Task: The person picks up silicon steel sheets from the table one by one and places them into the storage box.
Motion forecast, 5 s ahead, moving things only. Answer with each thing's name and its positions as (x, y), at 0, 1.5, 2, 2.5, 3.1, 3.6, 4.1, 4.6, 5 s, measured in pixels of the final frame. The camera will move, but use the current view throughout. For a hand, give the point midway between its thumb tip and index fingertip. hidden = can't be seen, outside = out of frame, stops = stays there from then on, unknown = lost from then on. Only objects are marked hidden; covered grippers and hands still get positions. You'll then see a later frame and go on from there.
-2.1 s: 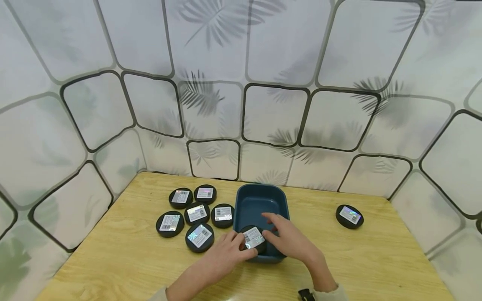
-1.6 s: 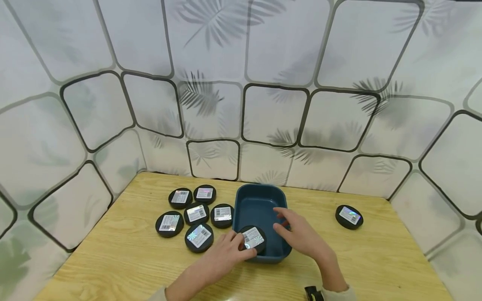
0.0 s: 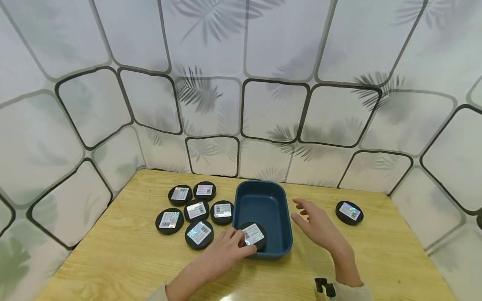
black round disc with label: (349, 212) (349, 212) (349, 212) (349, 212) (348, 212) (348, 213) (346, 212) (344, 213) (334, 211)
right hand: (292, 207) (325, 192) (337, 199) (343, 204) (343, 205) (344, 206) (342, 206) (340, 206) (329, 207)

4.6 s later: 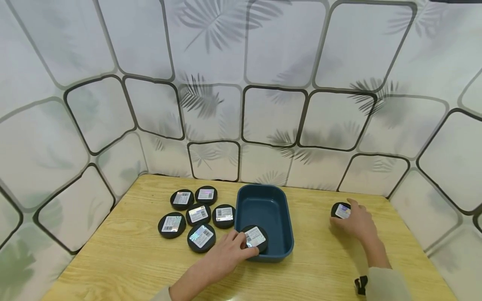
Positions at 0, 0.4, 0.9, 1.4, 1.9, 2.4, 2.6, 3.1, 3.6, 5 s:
black round disc with label: (343, 213) (334, 212) (327, 217) (330, 221) (327, 219) (315, 219) (308, 220) (290, 224) (271, 228) (265, 234)
right hand: (339, 208) (329, 209) (322, 212) (324, 215) (320, 214) (309, 215) (303, 216) (283, 219) (264, 223) (257, 231)

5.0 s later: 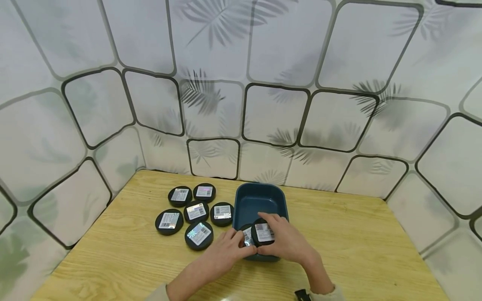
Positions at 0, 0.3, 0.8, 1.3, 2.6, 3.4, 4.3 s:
black round disc with label: (264, 233) (264, 234) (264, 235) (262, 238) (255, 236) stops

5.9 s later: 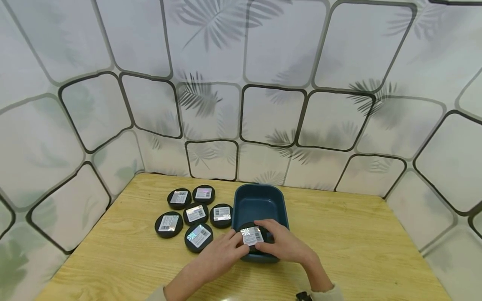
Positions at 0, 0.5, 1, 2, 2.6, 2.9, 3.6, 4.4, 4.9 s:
left hand: (244, 252) (244, 252) (246, 253) (222, 224) (210, 217) (204, 218) (203, 219) (200, 219) (201, 224)
right hand: (254, 233) (270, 239) (280, 257) (273, 259) stops

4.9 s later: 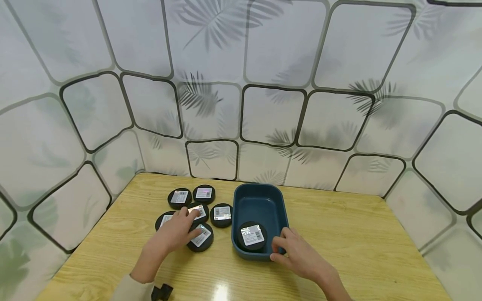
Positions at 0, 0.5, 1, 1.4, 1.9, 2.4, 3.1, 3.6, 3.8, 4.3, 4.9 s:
black round disc with label: (200, 237) (200, 237) (200, 237) (200, 236) (201, 236) (201, 235) (204, 233) (207, 219) (214, 209) (228, 198) (247, 195)
left hand: (201, 223) (207, 228) (211, 230) (211, 230) (212, 231) (212, 230) (213, 226) (216, 213) (222, 205) (236, 193) (253, 190)

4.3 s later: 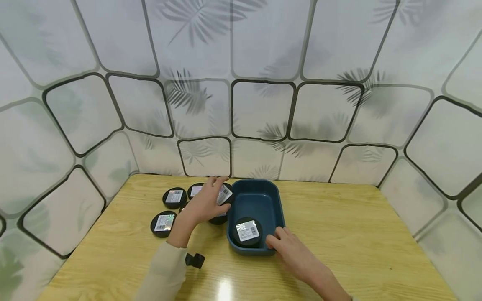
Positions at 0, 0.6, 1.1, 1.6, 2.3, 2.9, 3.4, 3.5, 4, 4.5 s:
black round disc with label: (221, 196) (241, 191) (245, 196) (246, 202) stops
left hand: (229, 190) (246, 186) (252, 191) (251, 204) (252, 204) (252, 204) (250, 192) (244, 191) (227, 200) (221, 204)

